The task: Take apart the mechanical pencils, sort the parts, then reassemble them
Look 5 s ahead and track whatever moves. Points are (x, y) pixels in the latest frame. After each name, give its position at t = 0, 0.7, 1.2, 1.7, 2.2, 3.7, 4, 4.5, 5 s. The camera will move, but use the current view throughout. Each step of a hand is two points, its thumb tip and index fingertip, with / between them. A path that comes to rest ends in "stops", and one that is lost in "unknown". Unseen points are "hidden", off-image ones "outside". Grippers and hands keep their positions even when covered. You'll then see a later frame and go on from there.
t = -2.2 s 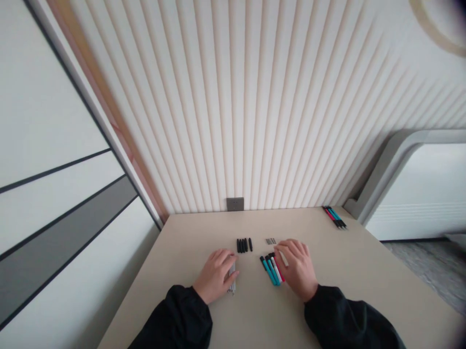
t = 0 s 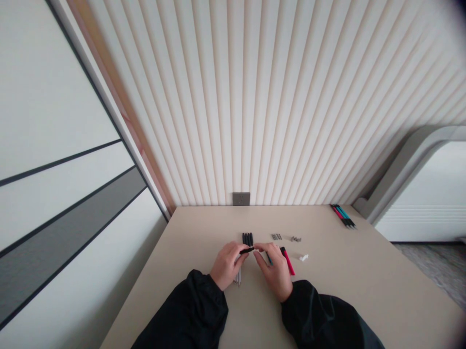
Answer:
black pencil grip section: (247, 250) (239, 244) (241, 246) (242, 246) (243, 246) (249, 251) (248, 249) (239, 242) (239, 244)
thin white refill tube: hidden hidden hidden hidden (253, 265) (253, 265) (253, 265) (246, 256) (247, 255)
left hand: (246, 254)/(249, 249) (241, 248)/(244, 241) (243, 249)/(247, 242) (244, 250)/(247, 243) (245, 251)/(249, 244) (248, 255)/(253, 249) (247, 254)/(252, 247) (241, 247)/(242, 241) (241, 247)/(243, 242)
right hand: (257, 254)/(254, 248) (246, 271)/(246, 273) (251, 266)/(248, 267) (249, 262)/(250, 266) (274, 237)/(274, 240) (260, 251)/(255, 244) (262, 251)/(254, 243) (249, 268)/(247, 271) (252, 265)/(252, 268)

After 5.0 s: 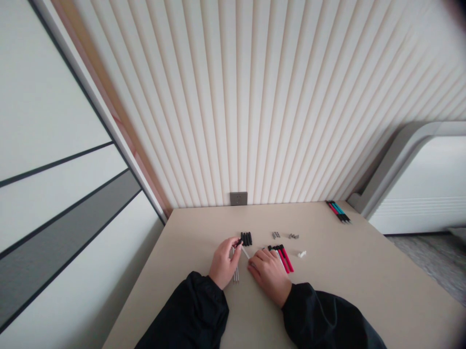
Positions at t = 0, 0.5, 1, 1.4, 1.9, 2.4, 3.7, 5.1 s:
black pencil grip section: (237, 243) (238, 244) (238, 244) (239, 243) (239, 244) (239, 245) (244, 250) (243, 248)
thin white refill tube: (246, 254) (245, 257) (244, 259) (245, 258) (247, 256) (245, 259) (254, 240) (248, 241)
left hand: (240, 247)/(241, 242) (241, 247)/(242, 242) (241, 248)/(242, 242) (241, 248)/(243, 242) (241, 249)/(243, 243) (242, 249)/(243, 243) (248, 255)/(251, 250) (245, 253)/(247, 246)
right hand: (251, 264)/(251, 267) (252, 264)/(249, 264) (249, 267)/(250, 270) (245, 265)/(245, 269) (253, 260)/(252, 266) (251, 258)/(250, 264) (252, 247)/(250, 244) (292, 236)/(288, 235)

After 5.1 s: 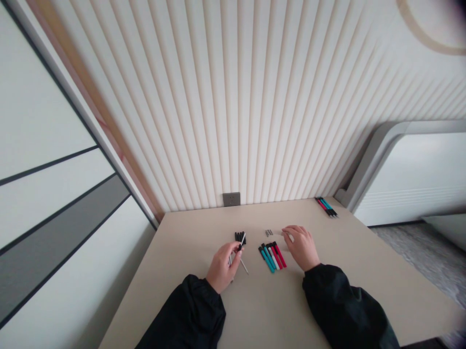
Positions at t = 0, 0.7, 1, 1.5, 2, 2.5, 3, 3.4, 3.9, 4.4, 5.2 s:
teal pencil barrel: (267, 259) (264, 254) (262, 256) (254, 254) (254, 254) (251, 252) (250, 251) (246, 243) (245, 242) (247, 242) (249, 247)
thin white refill tube: (242, 240) (239, 252) (237, 239) (238, 239) (239, 241) (236, 239) (234, 239) (228, 236) (226, 234) (231, 236) (233, 238)
small white plastic piece: hidden hidden hidden hidden hidden hidden (285, 241) (258, 232) (256, 238) hidden hidden
left hand: (240, 253)/(241, 246) (239, 255)/(240, 252) (237, 252)/(237, 242) (241, 256)/(249, 250) (243, 258)/(249, 255) (241, 255)/(247, 251) (240, 254)/(245, 250) (235, 249)/(239, 244) (233, 248)/(237, 243) (237, 250)/(241, 245) (240, 253)/(245, 246)
right hand: (284, 233)/(281, 232) (261, 255)/(263, 253) (259, 254)/(262, 255) (252, 257)/(250, 256) (256, 257)/(254, 252) (295, 253)/(292, 249) (289, 248)/(285, 246) (261, 235)/(256, 234) (258, 241)/(253, 237) (260, 242)/(255, 237) (256, 249)/(253, 242)

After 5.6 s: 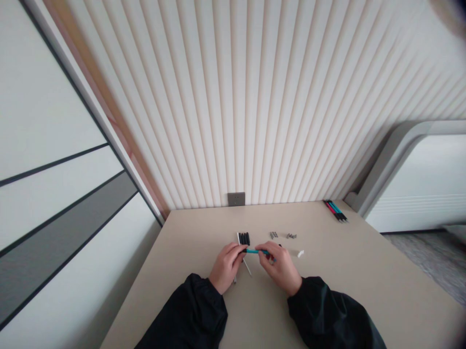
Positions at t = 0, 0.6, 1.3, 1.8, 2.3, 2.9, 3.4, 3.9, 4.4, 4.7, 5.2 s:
black pencil grip section: hidden (237, 245) (238, 251) hidden hidden hidden (242, 256) (240, 256) (238, 255) (237, 251) (238, 248)
teal pencil barrel: (254, 251) (263, 242) (267, 239) (272, 237) (266, 241) (257, 246) stops
thin white refill tube: (238, 239) (235, 235) (246, 242) (254, 250) (253, 253) hidden hidden hidden hidden hidden hidden
left hand: (244, 254)/(249, 248) (238, 248)/(239, 241) (243, 252)/(247, 245) (247, 258)/(253, 254) (248, 260)/(253, 255) (249, 259)/(253, 252) (249, 257)/(251, 251) (247, 256)/(251, 251) (246, 255)/(243, 248) (244, 252)/(243, 252) (241, 249)/(237, 241)
right hand: (260, 253)/(254, 252) (266, 242)/(263, 242) (269, 239)/(264, 241) (272, 236)/(271, 240) (268, 241)/(265, 242) (257, 248)/(256, 249) (256, 250)/(256, 251) (257, 251)/(256, 250) (264, 248)/(261, 243) (264, 248)/(263, 245) (264, 250)/(263, 247)

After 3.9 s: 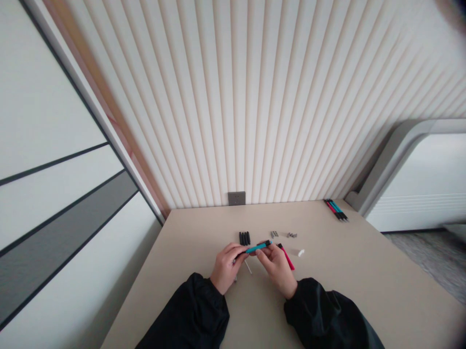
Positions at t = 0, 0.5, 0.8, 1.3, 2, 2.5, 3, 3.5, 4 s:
black pencil grip section: (240, 255) (238, 254) (237, 250) (238, 247) (240, 246) (238, 243) (240, 245) (236, 244) (235, 242)
left hand: (247, 255)/(251, 250) (246, 254)/(243, 247) (244, 251)/(243, 251) (241, 248)/(237, 240) (241, 248)/(237, 240) (238, 244)/(238, 245) (239, 246)/(241, 243) stops
right hand: (257, 250)/(256, 249) (263, 247)/(261, 242) (264, 247)/(263, 244) (264, 249)/(263, 246) (263, 247)/(260, 248) (261, 250)/(259, 248) (262, 248)/(261, 256) (257, 256)/(257, 258) (255, 260)/(254, 254)

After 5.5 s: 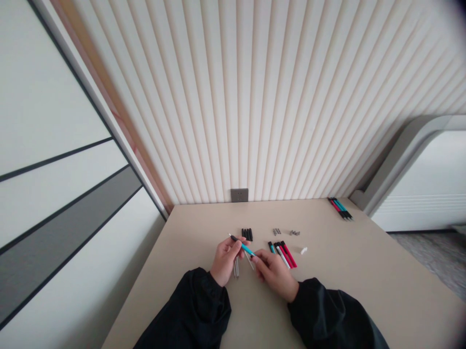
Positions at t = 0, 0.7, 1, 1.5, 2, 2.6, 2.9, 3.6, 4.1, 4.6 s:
black pencil grip section: (236, 240) (236, 237) (237, 237) (241, 236) (252, 240) (254, 243) (255, 244) (255, 248) stops
teal pencil barrel: (249, 251) (248, 252) (246, 255) (243, 249) (241, 244) (245, 247) (245, 247) (247, 249) stops
silver cone tip: hidden hidden hidden hidden hidden (269, 234) (265, 241) (263, 246) (264, 250) (264, 251)
left hand: (241, 242)/(244, 240) (242, 243)/(247, 242) (241, 244)/(248, 247) (240, 241)/(245, 237) (243, 247)/(246, 243) (245, 250)/(249, 246) (244, 250)/(251, 244) (246, 252)/(251, 246) stops
right hand: (253, 257)/(252, 266) (251, 258)/(248, 266) (250, 259)/(247, 274) (288, 229)/(284, 228) (292, 232)/(288, 231) (272, 235)/(269, 233) (267, 242)/(264, 241) (265, 247)/(262, 246) (264, 247)/(264, 254) (264, 250)/(264, 257)

